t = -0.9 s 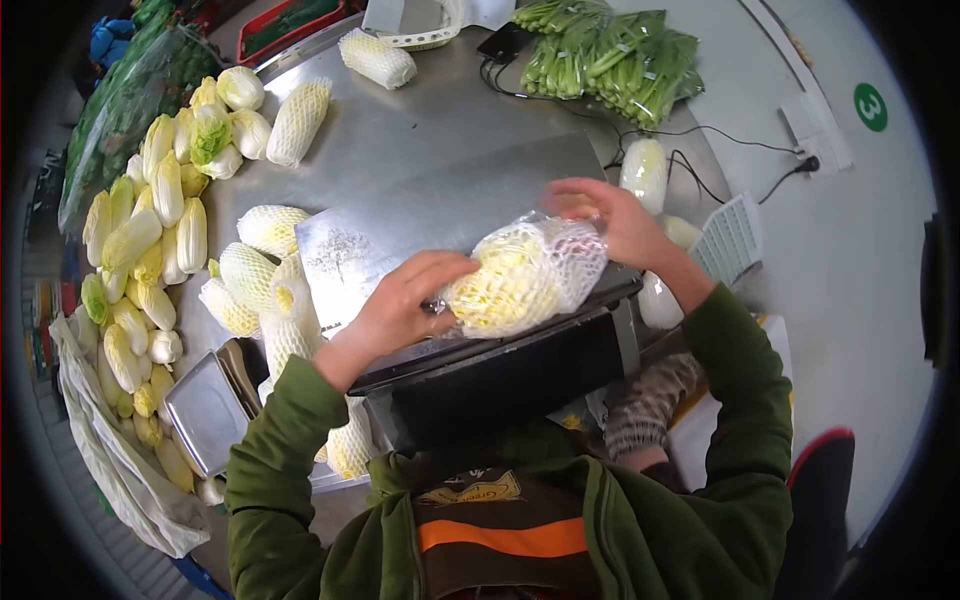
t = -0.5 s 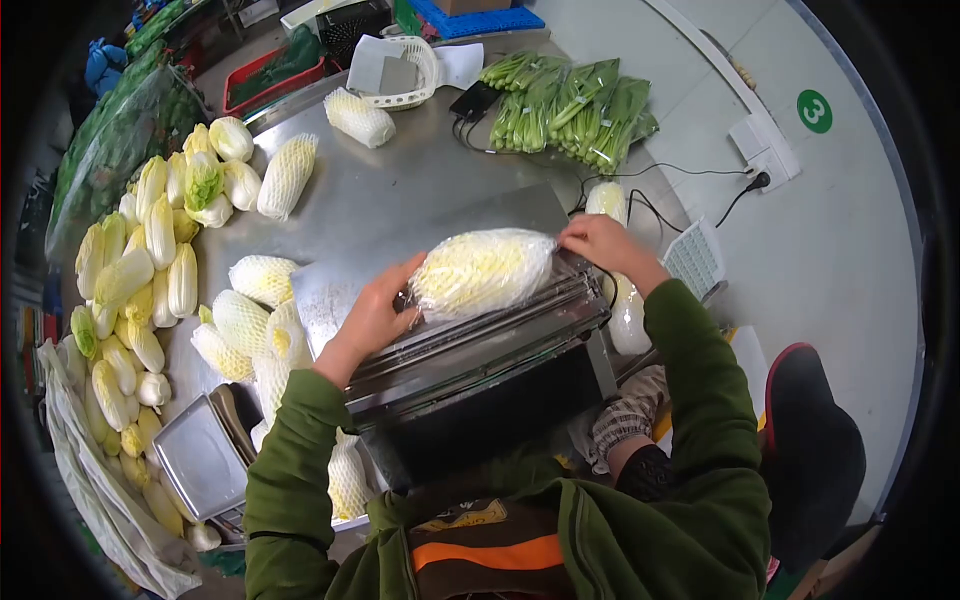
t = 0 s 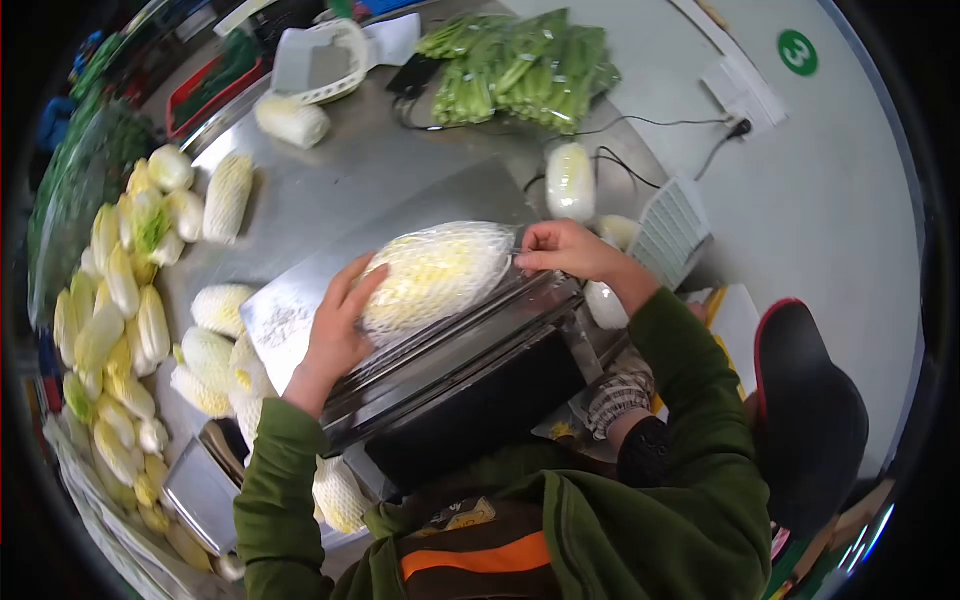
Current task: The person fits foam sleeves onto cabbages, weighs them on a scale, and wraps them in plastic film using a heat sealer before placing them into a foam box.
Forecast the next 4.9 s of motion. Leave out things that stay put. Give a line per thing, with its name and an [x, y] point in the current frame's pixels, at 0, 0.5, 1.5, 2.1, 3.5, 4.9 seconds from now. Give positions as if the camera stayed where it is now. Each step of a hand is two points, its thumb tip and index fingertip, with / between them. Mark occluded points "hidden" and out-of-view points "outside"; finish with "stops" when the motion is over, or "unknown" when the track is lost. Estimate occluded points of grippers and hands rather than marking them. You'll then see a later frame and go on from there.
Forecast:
napa cabbage in white foam net sleeve and plastic film: [435, 274] [431, 275] [470, 461] [440, 487] [427, 546] [413, 535]
left hand: [377, 321]/[387, 268] [375, 311]/[376, 256] [417, 485]/[428, 478] [372, 493]/[371, 494] [393, 526]/[424, 519] [338, 532]/[352, 501]
right hand: [526, 263]/[526, 264] [519, 241]/[503, 189] [539, 442]/[530, 449] [525, 453]/[535, 452] [450, 500]/[454, 486] [425, 525]/[367, 512]

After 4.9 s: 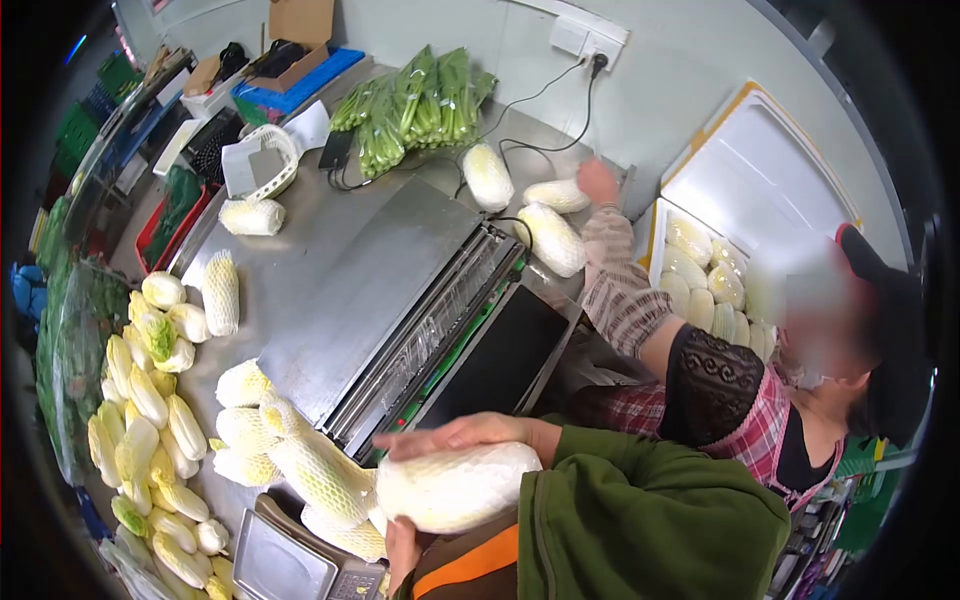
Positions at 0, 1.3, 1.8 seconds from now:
napa cabbage in white foam net sleeve and plastic film: [454, 486] [499, 209] [530, 160]
left hand: [390, 518]/[399, 493] [516, 279]/[437, 227] [228, 297]/[202, 304]
right hand: [444, 442]/[394, 453] [537, 206]/[521, 203] [520, 164]/[539, 144]

